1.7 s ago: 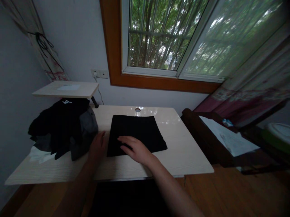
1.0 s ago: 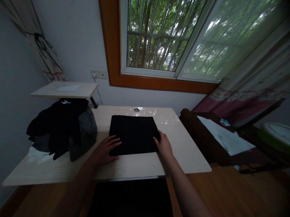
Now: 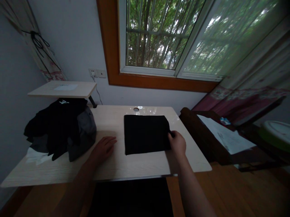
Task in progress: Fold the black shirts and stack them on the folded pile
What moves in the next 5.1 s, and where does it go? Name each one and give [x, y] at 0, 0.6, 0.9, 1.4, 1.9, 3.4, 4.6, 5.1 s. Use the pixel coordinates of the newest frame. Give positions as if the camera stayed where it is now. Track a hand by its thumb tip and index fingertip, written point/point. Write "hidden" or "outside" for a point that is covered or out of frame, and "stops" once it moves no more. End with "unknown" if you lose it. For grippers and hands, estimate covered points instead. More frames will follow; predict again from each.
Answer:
black T-shirt with pink lettering: [147, 134] [143, 135] [143, 135] [140, 137] [132, 135] [126, 136] [133, 146] [133, 144]
left hand: [112, 147]/[118, 141] [111, 145]/[114, 135] [115, 148]/[117, 137] [106, 140]/[108, 136] [82, 135]/[79, 133] [130, 157]/[132, 146] [109, 135]/[109, 128] [107, 126]/[108, 125]
right hand: [169, 133]/[169, 132] [117, 157]/[112, 155] [138, 141]/[135, 139] [148, 151]/[147, 140] [152, 148]/[150, 146] [166, 133]/[164, 131] [155, 146]/[155, 146] [143, 152]/[145, 144]

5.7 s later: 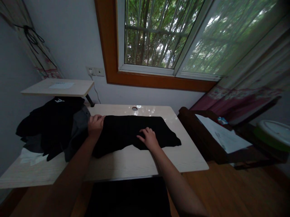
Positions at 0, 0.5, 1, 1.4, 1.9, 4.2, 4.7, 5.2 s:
black T-shirt with pink lettering: [129, 131] [129, 132] [129, 132] [129, 132] [130, 132] [115, 142] stops
left hand: [104, 120]/[105, 117] [103, 121]/[103, 120] [102, 121]/[103, 119] [104, 125]/[105, 124] [104, 132]/[107, 129] unknown

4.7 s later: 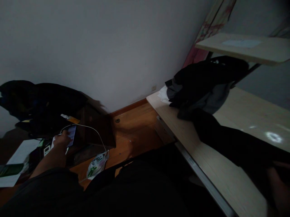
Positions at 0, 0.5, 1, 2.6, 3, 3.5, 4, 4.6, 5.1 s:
black T-shirt with pink lettering: [254, 152] [254, 152] outside outside outside [285, 175] outside outside [280, 167]

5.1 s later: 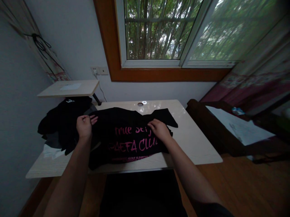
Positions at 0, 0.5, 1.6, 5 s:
left hand: [89, 117]/[87, 116] [87, 116]/[85, 115] [126, 125]/[127, 128] unknown
right hand: [148, 125]/[147, 124] [170, 115]/[168, 116] [157, 127]/[158, 117] [152, 131]/[149, 130]

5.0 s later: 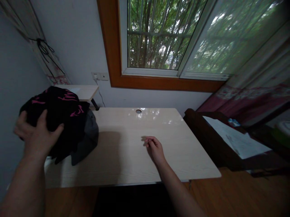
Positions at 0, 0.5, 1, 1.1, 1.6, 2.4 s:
black T-shirt with pink lettering: hidden [59, 115] [61, 123] [61, 124] [58, 125] [59, 125]
right hand: [149, 140]/[146, 138] [146, 143]/[141, 143] [144, 145]/[140, 145] [144, 145]/[140, 145] [144, 145]/[139, 145] [142, 147]/[137, 146]

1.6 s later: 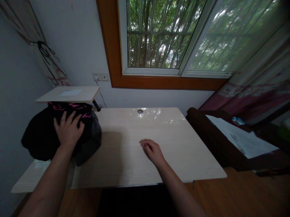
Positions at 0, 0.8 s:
left hand: [83, 123]/[82, 115] [113, 146]/[118, 140]

